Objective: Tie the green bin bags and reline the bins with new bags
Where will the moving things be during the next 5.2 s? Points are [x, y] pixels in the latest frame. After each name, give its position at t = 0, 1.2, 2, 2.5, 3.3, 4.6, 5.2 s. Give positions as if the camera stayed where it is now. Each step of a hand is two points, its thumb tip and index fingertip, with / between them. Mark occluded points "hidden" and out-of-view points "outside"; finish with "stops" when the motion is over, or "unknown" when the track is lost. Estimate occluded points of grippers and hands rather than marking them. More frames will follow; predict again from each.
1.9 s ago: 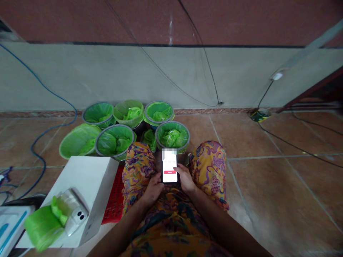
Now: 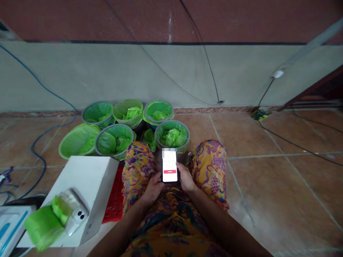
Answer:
black smartphone with lit screen: [170, 166] [170, 166] [170, 166] [170, 166] [154, 161] [89, 175] [84, 181]
left hand: [166, 187]/[171, 175] [166, 187]/[170, 175] [166, 187]/[170, 174] [167, 187]/[170, 174] [156, 183]/[158, 169] [102, 188]/[102, 178] [103, 191]/[97, 186]
right hand: [176, 163]/[172, 165] [176, 163]/[171, 164] [176, 162]/[171, 164] [178, 161]/[171, 162] [170, 159]/[161, 162] [104, 169]/[105, 176] [99, 172]/[100, 180]

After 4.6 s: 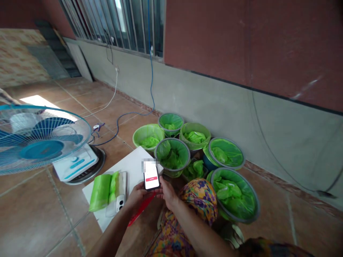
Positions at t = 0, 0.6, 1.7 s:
black smartphone with lit screen: [151, 175] [144, 177] [144, 178]
left hand: [150, 194]/[152, 182] [148, 196]/[146, 186] [163, 195]/[157, 185]
right hand: [160, 177]/[155, 182] [155, 176]/[150, 182] [187, 197]/[182, 193]

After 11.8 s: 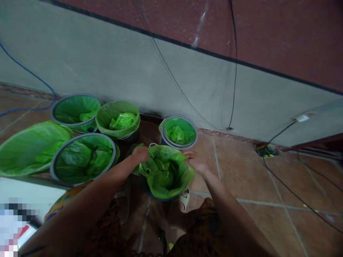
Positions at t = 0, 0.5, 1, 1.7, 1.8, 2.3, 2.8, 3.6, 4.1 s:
right hand: [185, 163]/[181, 157] [199, 155]/[196, 151] unknown

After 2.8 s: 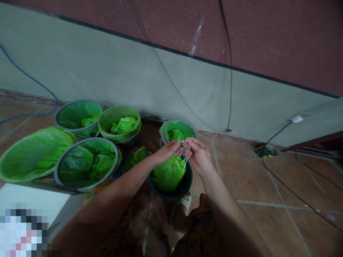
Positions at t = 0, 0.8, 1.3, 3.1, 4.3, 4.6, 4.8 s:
left hand: [183, 142]/[184, 149] [172, 152]/[173, 150] [183, 168]/[183, 168] [175, 154]/[178, 155] [179, 145]/[172, 152] [185, 158]/[182, 161] [183, 153]/[180, 158]
right hand: [187, 140]/[187, 145] [198, 134]/[197, 136] [190, 139]/[188, 141] [176, 153]/[175, 155] [184, 154]/[186, 161] [187, 143]/[183, 153] [184, 141]/[178, 149]

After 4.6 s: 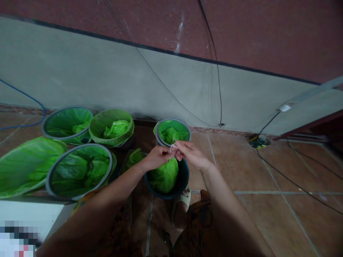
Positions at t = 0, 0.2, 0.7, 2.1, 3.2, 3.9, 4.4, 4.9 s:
left hand: [177, 156]/[175, 159] [175, 151]/[172, 156] [170, 153]/[167, 151] [165, 156]/[166, 156] [170, 162]/[171, 162] [170, 143]/[167, 145] [167, 149]/[169, 143] [168, 148]/[167, 141]
right hand: [176, 141]/[174, 152] [175, 139]/[170, 148] [169, 159]/[172, 162] [179, 154]/[178, 160] [172, 140]/[170, 149] [171, 147]/[172, 153] [166, 148]/[168, 139] [169, 149]/[171, 155]

